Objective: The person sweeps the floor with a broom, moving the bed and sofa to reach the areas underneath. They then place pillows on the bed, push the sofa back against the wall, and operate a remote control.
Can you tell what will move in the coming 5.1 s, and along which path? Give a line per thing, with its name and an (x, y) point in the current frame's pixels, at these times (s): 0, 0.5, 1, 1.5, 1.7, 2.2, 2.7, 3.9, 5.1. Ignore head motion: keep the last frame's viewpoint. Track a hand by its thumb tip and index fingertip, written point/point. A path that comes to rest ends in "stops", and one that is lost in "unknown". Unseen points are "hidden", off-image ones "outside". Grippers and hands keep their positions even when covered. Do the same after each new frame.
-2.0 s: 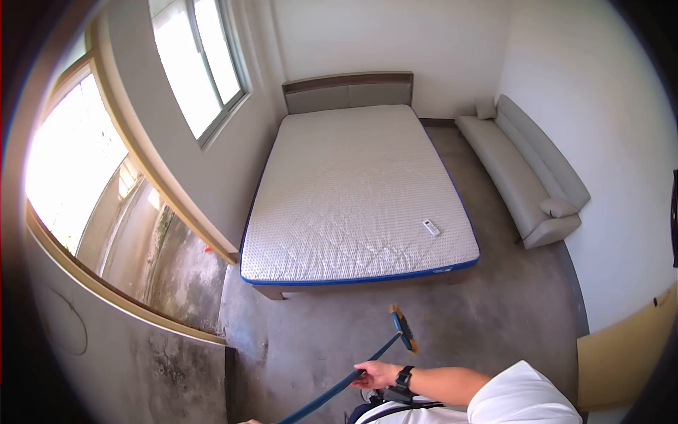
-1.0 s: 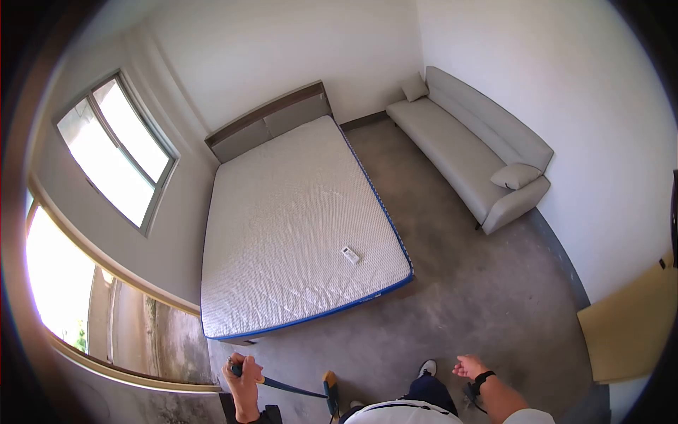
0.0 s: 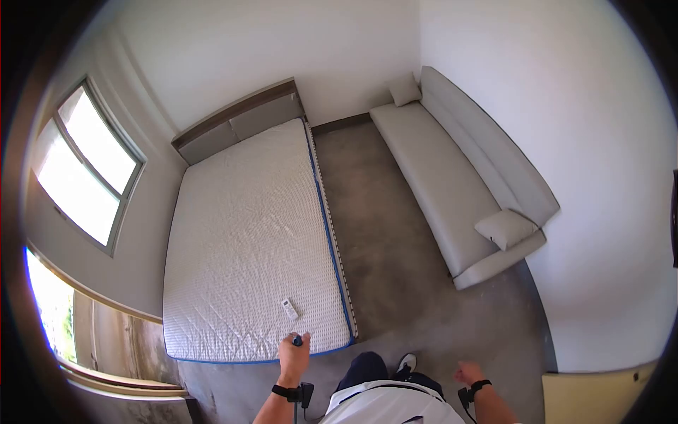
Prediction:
blue and yellow broom: (298, 343) (337, 270) (337, 181) (317, 136) (310, 129) (299, 109) (304, 83) (319, 75) (308, 76)
wooden bed with white mattress: (249, 228) (249, 228) (249, 228) (249, 228) (249, 228) (249, 228) (249, 104) (262, 140) (251, 133)
left hand: (306, 336)/(301, 344) (331, 247)/(331, 256) (323, 169)/(326, 175) (319, 131)/(320, 137) (312, 126)/(313, 131) (300, 107)/(300, 110) (306, 82)/(307, 82) (319, 75)/(321, 74) (316, 70)/(317, 70)
right hand: (460, 363)/(458, 366) (453, 253)/(453, 259) (426, 163)/(428, 169) (352, 87)/(352, 90) (337, 78)/(338, 80) (296, 71)/(295, 68) (287, 76)/(279, 73) (291, 83)/(285, 78) (290, 81)/(283, 76)

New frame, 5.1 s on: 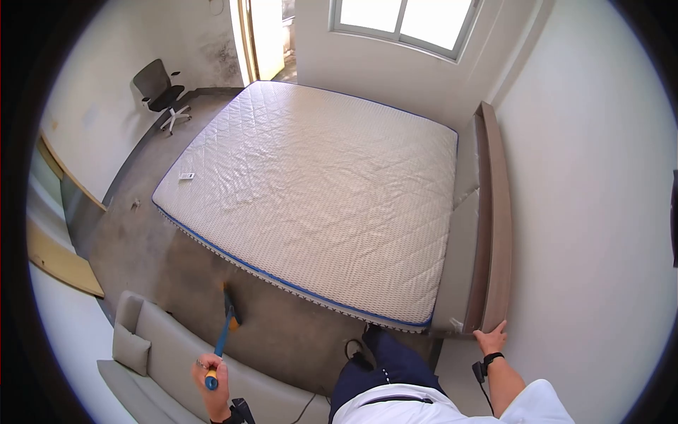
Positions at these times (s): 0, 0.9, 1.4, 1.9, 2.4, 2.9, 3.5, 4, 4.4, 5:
blue and yellow broom: (222, 337) (276, 347) (287, 345) (297, 343) (263, 352) (356, 339) (543, 347) (564, 372) (566, 360) (561, 299)
wooden bed with white mattress: (328, 191) (424, 199) (439, 204) (453, 208) (391, 205) (488, 240) (345, 194) stops

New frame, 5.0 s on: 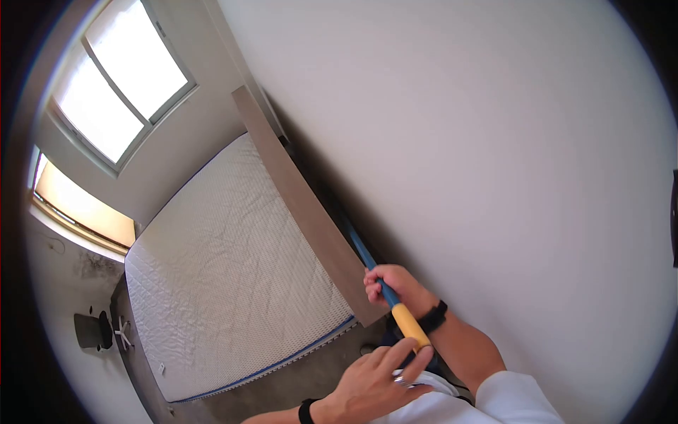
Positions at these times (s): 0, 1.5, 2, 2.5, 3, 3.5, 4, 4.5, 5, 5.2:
blue and yellow broom: (358, 243) hidden hidden hidden (403, 301) (390, 265) (322, 190) (361, 225) (422, 332) (430, 334)

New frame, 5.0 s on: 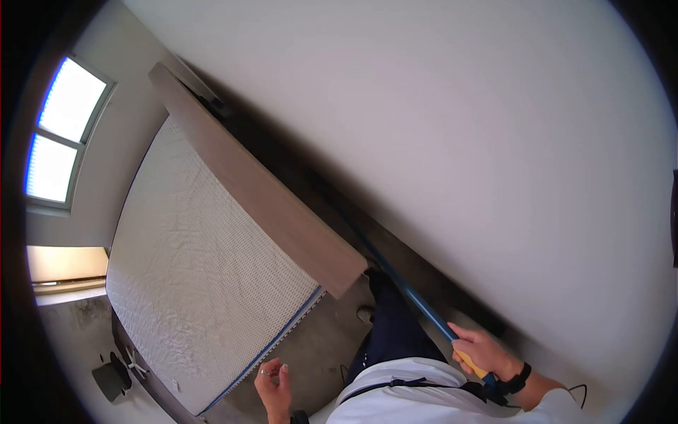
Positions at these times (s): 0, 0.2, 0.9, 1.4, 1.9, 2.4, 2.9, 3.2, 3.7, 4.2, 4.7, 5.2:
blue and yellow broom: (397, 280) (407, 282) (439, 311) (448, 350) (455, 336) (478, 346) (450, 315) (485, 346) outside outside outside outside
left hand: (283, 367)/(279, 364) (299, 380)/(294, 376) (346, 377)/(341, 371) (356, 414)/(355, 411) unknown
right hand: (455, 342)/(449, 324) (456, 332)/(446, 313) (484, 365)/(475, 350) (485, 409)/(483, 391) (496, 391)/(495, 376) (526, 417)/(525, 400) (488, 344)/(477, 332) (522, 392)/(513, 380) outside outside (341, 405)/(343, 403) (282, 423)/(282, 423)

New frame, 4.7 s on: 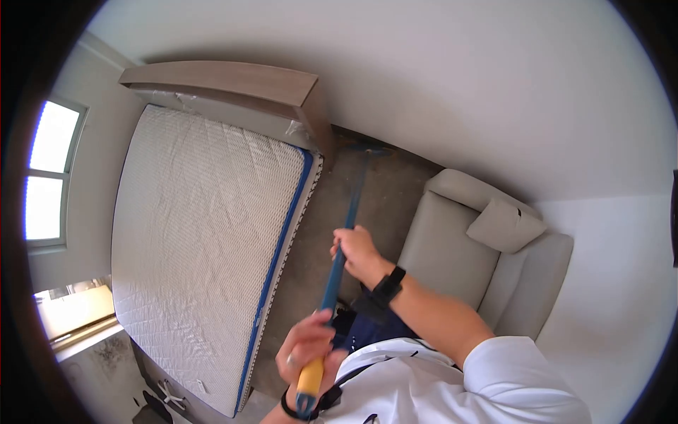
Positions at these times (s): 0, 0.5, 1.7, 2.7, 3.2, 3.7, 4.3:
blue and yellow broom: (347, 228) (288, 334) (254, 384) outside outside outside outside
left hand: (348, 343)/(332, 343) outside outside outside outside outside outside
right hand: (337, 231)/(340, 232) (290, 331)/(291, 332) (272, 357)/(274, 361) outside (267, 412)/(269, 415) (260, 401)/(263, 406) outside

